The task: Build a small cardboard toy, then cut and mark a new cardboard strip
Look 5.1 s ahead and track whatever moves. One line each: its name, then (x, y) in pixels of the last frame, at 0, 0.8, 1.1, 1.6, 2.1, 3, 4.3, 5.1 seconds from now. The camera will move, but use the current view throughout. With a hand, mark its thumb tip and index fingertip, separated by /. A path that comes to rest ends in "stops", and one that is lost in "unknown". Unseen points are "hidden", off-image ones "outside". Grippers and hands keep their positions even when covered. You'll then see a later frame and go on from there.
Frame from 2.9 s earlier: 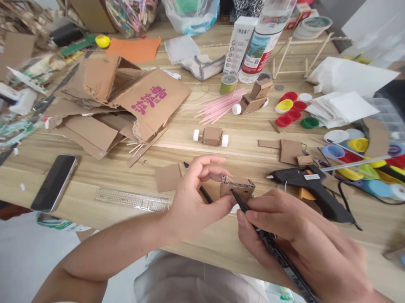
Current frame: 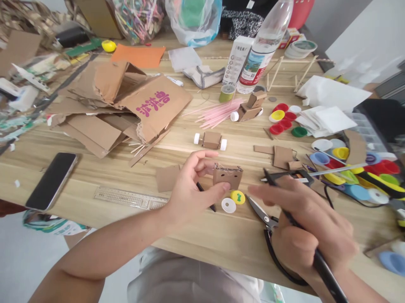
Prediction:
black marker pen: (279, 219) (278, 240) (277, 240) (279, 240) (280, 240) (279, 237) (279, 238) (314, 238)

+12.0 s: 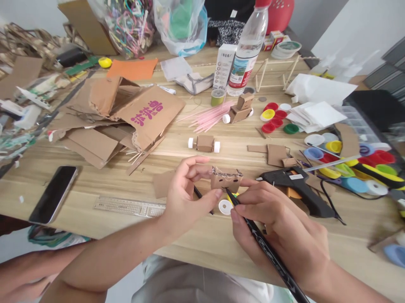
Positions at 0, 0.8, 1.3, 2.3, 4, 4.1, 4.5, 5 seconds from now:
small cardboard toy head: (226, 180) (225, 180) (226, 179) (188, 142) (210, 145) (217, 148) (178, 114) (187, 128)
black marker pen: (266, 246) (265, 244) (264, 245) (262, 180) stops
black hot glue gun: (294, 180) (294, 180) (294, 180) hidden outside outside hidden (231, 127)
left hand: (227, 189)/(207, 161) (227, 188)/(206, 161) (228, 188)/(206, 161) (189, 150)/(180, 135) (209, 153)/(197, 132) (218, 156)/(207, 134) (177, 118)/(170, 105) (188, 133)/(181, 124)
right hand: (239, 204)/(238, 224) (239, 203)/(239, 225) (237, 204)/(237, 224) (262, 165)/(240, 169) outside outside unknown

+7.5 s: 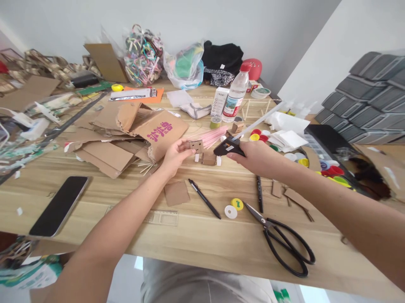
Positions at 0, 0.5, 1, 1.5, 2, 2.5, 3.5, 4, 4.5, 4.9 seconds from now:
small cardboard toy head: (197, 146) (207, 147) (210, 151) stops
black hot glue gun: (229, 148) (309, 136) (317, 158) (324, 177) (305, 182) (307, 182) (313, 185) (330, 191) (391, 198) outside
left hand: (197, 151)/(191, 143) (208, 150)/(203, 142) (210, 154)/(208, 145) (209, 154)/(207, 146) (209, 155)/(207, 148) (209, 156)/(207, 146) (209, 157)/(207, 140) (202, 152)/(195, 140) (161, 199)/(150, 200) (247, 198)/(223, 201)
right hand: (229, 153)/(233, 158) (298, 141)/(286, 154) unknown

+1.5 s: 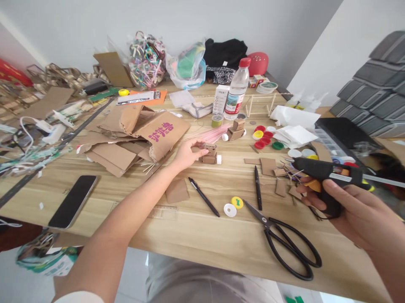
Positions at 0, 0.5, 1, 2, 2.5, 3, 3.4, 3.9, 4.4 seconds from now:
black hot glue gun: (326, 173) (306, 178) (311, 179) (318, 182) (336, 188) (404, 195) outside outside outside
left hand: (209, 153)/(207, 144) (209, 153)/(207, 146) (209, 154)/(207, 145) (209, 156)/(207, 139) (201, 150)/(194, 139) (154, 194)/(148, 195) (238, 193)/(219, 198) (363, 209)/(332, 197) (251, 197)/(224, 220)
right hand: (316, 178)/(303, 184) (292, 181)/(306, 196) (292, 179)/(304, 200) (304, 183)/(314, 205) (318, 189)/(323, 205) unknown

